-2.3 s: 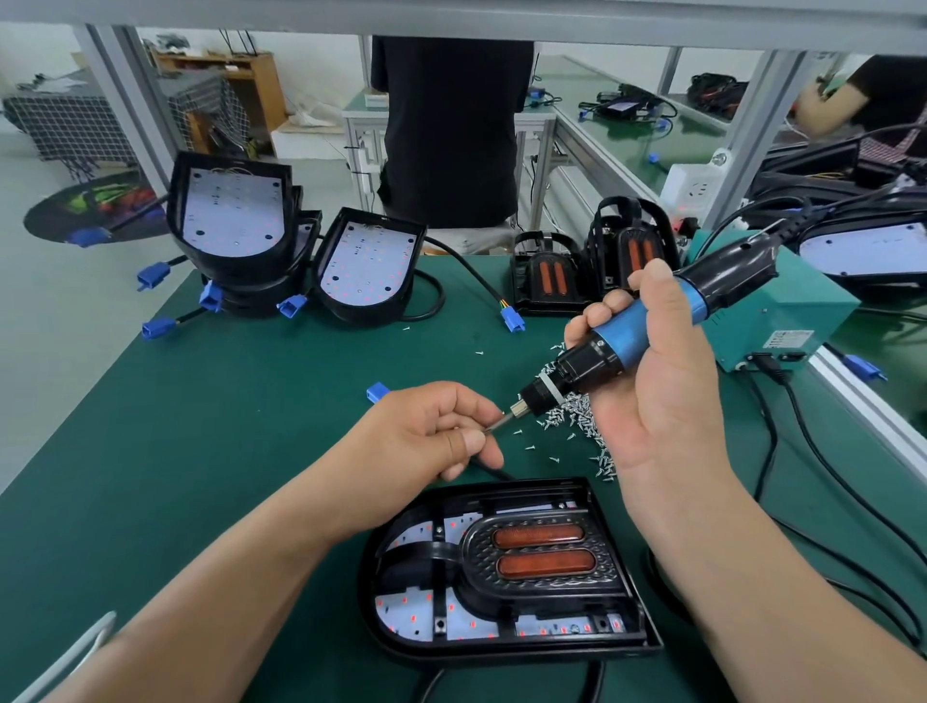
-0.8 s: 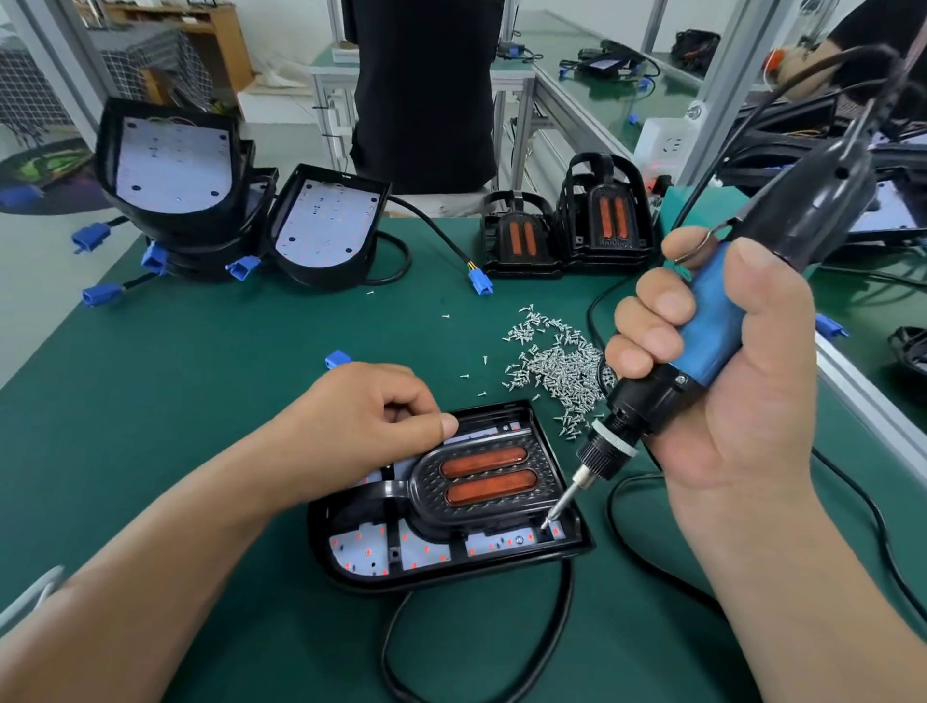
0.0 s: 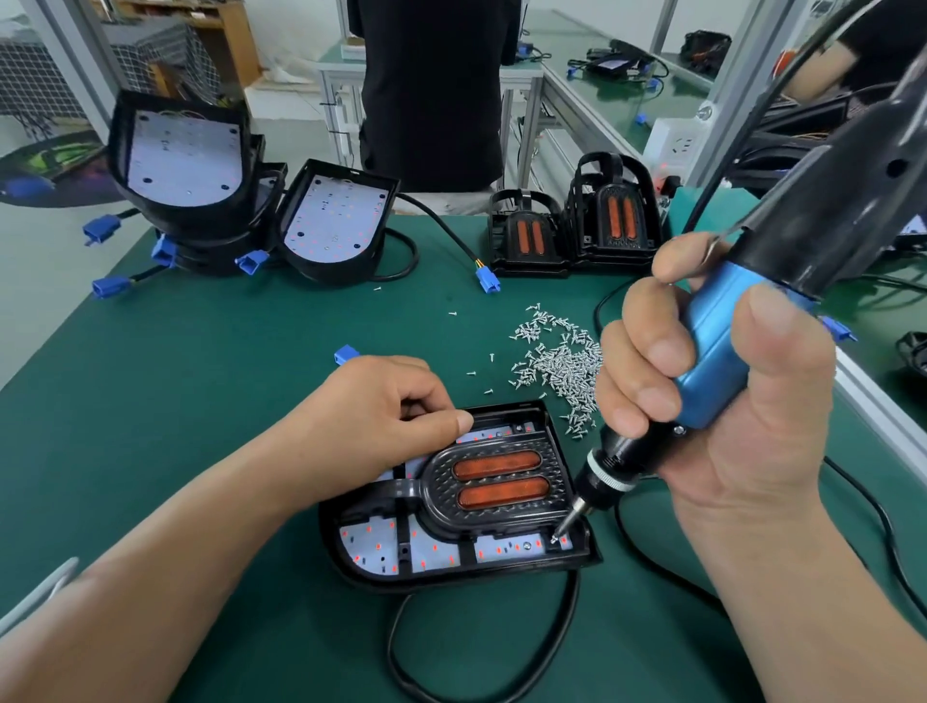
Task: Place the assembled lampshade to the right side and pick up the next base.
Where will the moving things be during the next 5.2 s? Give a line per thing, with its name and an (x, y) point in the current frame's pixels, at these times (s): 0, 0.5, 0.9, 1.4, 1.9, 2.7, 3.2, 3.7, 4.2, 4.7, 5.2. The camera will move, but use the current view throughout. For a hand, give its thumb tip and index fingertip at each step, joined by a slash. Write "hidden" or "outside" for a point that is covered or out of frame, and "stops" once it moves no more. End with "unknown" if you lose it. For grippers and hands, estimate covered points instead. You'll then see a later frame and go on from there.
blue and black electric screwdriver: (729, 330) (702, 333) (727, 334) (714, 345) (763, 315) (654, 270) (613, 283) (605, 283) (600, 293) (593, 309) (547, 331)
small silver screw: hidden hidden hidden hidden hidden hidden (450, 382) (453, 385) (454, 383) (442, 472) (446, 531)
left hand: (466, 418)/(444, 430) (471, 419)/(445, 434) (468, 419)/(445, 434) (470, 419)/(445, 430) (472, 405)/(450, 433) (425, 379)/(450, 369) (435, 386)/(452, 375) (438, 389)/(451, 371) (431, 385)/(445, 376) (425, 423)/(405, 443) (428, 429)/(414, 446)
right hand: (713, 285)/(639, 274) (670, 306)/(626, 306) (709, 306)/(624, 282) (673, 350)/(616, 329) (776, 255)/(731, 230) (667, 201)/(650, 209) (621, 224)/(607, 235) (612, 221)/(606, 237) (618, 228)/(600, 254) (592, 240)/(572, 257) (528, 270)/(506, 277)

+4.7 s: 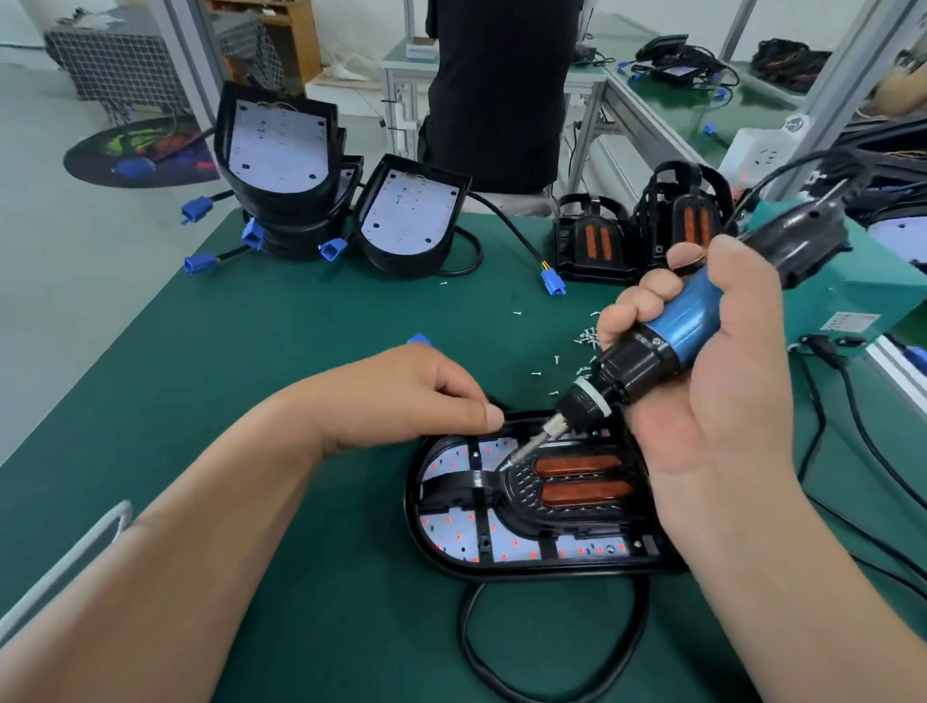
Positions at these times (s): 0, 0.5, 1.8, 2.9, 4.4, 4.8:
blue and black electric screwdriver: (687, 317) (642, 339) (616, 368) (779, 306) (788, 360) (788, 360)
assembled black lamp with orange strips: (539, 496) (537, 501) (533, 518) (549, 504) (542, 502) (550, 432)
small silver screw: (501, 468) (506, 526) (489, 547) (490, 553) hidden hidden
left hand: (501, 417)/(473, 435) (502, 423)/(484, 438) (501, 430)/(459, 449) (523, 435)/(477, 452) (531, 436)/(484, 426) (522, 373)/(491, 386)
right hand: (697, 246)/(670, 262) (635, 272)/(609, 278) (589, 349)/(554, 324) (785, 240)/(743, 275) (655, 366)/(644, 374) (655, 364)/(632, 380)

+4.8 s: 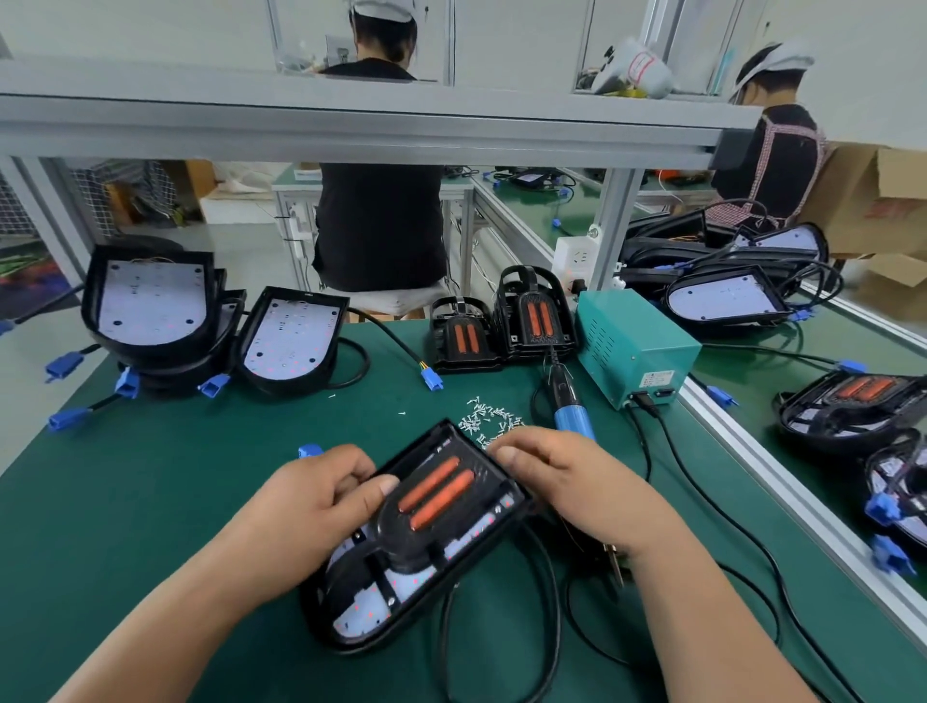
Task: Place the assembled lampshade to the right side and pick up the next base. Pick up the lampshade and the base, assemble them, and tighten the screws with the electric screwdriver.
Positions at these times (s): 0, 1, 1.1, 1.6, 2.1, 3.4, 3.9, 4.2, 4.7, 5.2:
assembled black lamp with orange strips: (416, 533) (425, 426) (435, 423) (681, 357) outside outside outside hidden hidden hidden
left hand: (391, 481)/(369, 497) (369, 406)/(350, 424) (363, 411)/(363, 418) (321, 419)/(338, 425) (325, 448)/(329, 455) (364, 454)/(373, 464) (328, 446)/(351, 443) (341, 448)/(358, 454) (373, 548)/(373, 537) (360, 479)/(361, 470)
right hand: (505, 449)/(491, 465) (443, 449)/(430, 404) (464, 435)/(446, 399) (707, 379)/(680, 347) outside outside (809, 391)/(796, 379) (579, 433)/(570, 431) (406, 494)/(390, 474) (469, 451)/(471, 456)

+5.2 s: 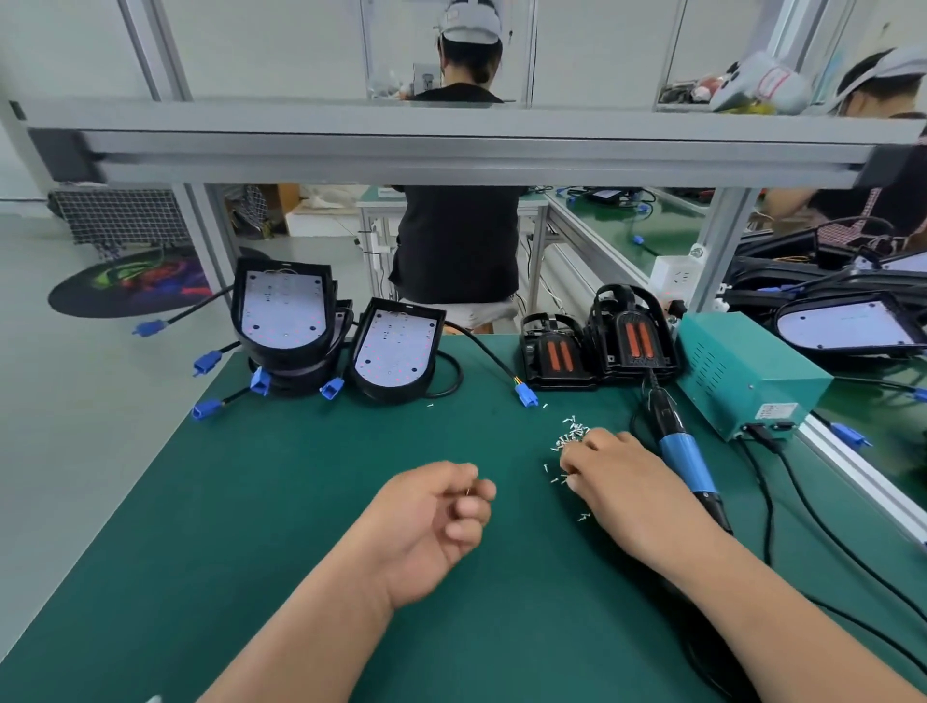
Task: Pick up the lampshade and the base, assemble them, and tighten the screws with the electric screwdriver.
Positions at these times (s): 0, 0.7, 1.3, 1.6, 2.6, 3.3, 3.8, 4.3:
black lamp base with white LED board: (282, 310) (282, 310) (282, 310) (282, 310) (333, 294) (527, 459) (518, 493) (508, 488)
left hand: (472, 490)/(473, 480) (495, 484)/(525, 472) (431, 454)/(444, 456) (411, 444)/(430, 445) (396, 434)/(422, 436) (418, 449)/(435, 461) (461, 464)/(412, 503) (452, 466)/(417, 492)
right hand: (572, 471)/(573, 477) (478, 510)/(473, 509) (399, 392)/(396, 398) (352, 299)/(375, 322) (365, 298)/(392, 323) (524, 501)/(550, 534) (535, 539)/(541, 549) (540, 517)/(556, 544)

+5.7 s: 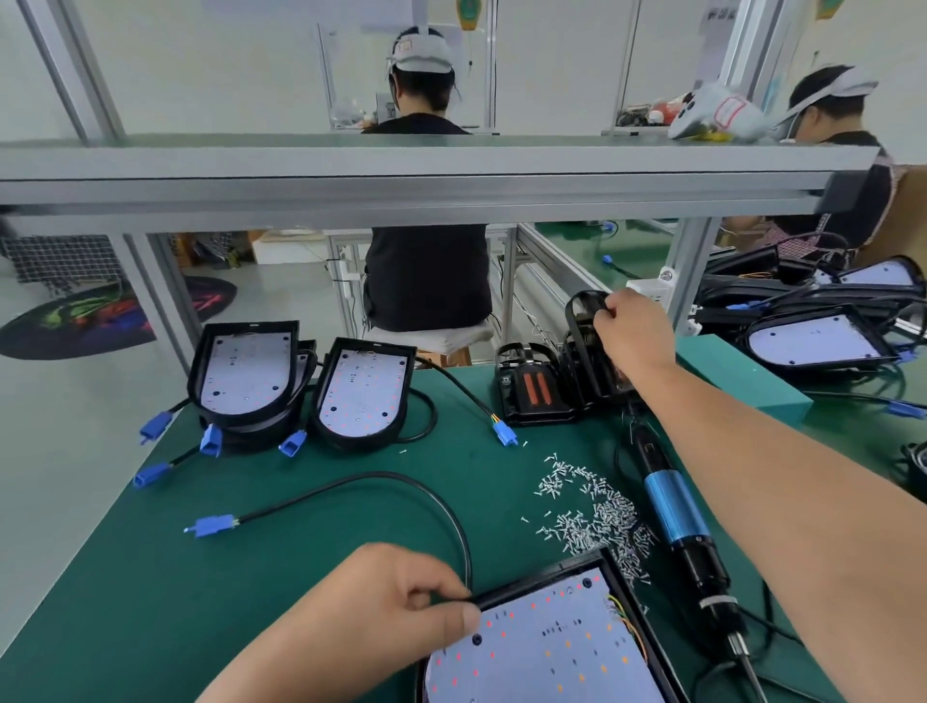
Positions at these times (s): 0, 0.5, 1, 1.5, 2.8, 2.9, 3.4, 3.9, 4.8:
black lamp base with white LED board: (547, 645) (555, 669) (551, 694) outside outside (518, 674) outside outside outside
black lampshade with orange strips: (594, 345) (559, 341) (516, 525) (510, 676) (550, 698) (530, 664) (534, 698) outside outside
left hand: (478, 616)/(463, 624) (493, 600)/(452, 611) (479, 588)/(451, 621) (461, 600)/(452, 639) (470, 625)/(449, 628) (454, 607)/(428, 611) (451, 653)/(430, 638) (478, 651)/(465, 652) (453, 543)/(465, 529)
right hand: (611, 318)/(614, 329) (563, 316)/(556, 302) (535, 508)/(512, 484) (514, 655)/(499, 648) (545, 629)/(529, 544) (560, 643)/(540, 539) (564, 700)/(542, 595) (571, 697)/(540, 596) (659, 537)/(704, 526)

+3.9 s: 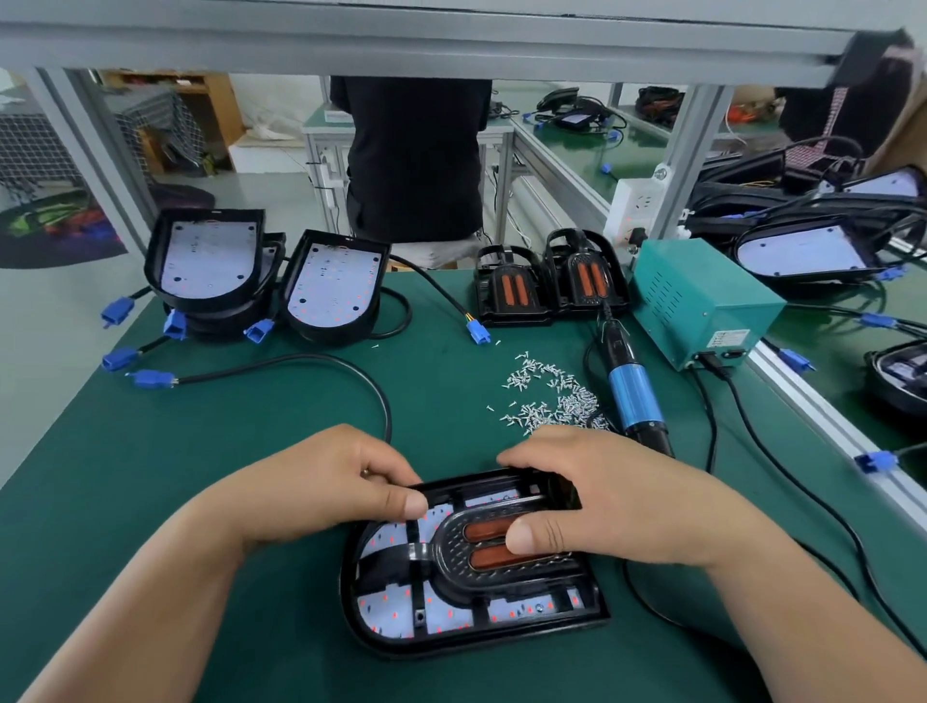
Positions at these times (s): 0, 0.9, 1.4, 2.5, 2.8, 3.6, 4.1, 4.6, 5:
blue and black electric screwdriver: (634, 396) (635, 396) (658, 362) (621, 339) (606, 338) (638, 342) (637, 345) (630, 345) (610, 343)
black lampshade with orange strips: (482, 554) (486, 574) stops
left hand: (428, 506)/(420, 511) (413, 420)/(427, 411) (445, 390)/(462, 412) (470, 441)/(483, 433) (476, 440)/(484, 433) (476, 438)/(479, 439) (476, 435)/(476, 451) (479, 434)/(473, 459) (475, 434)/(466, 454)
right hand: (509, 540)/(495, 468) (615, 424)/(660, 415) (650, 358)/(634, 374) (631, 290)/(610, 308) (616, 289)/(605, 292) (666, 278)/(640, 294) (656, 285)/(636, 301) (653, 282)/(632, 298) (643, 278)/(615, 301)

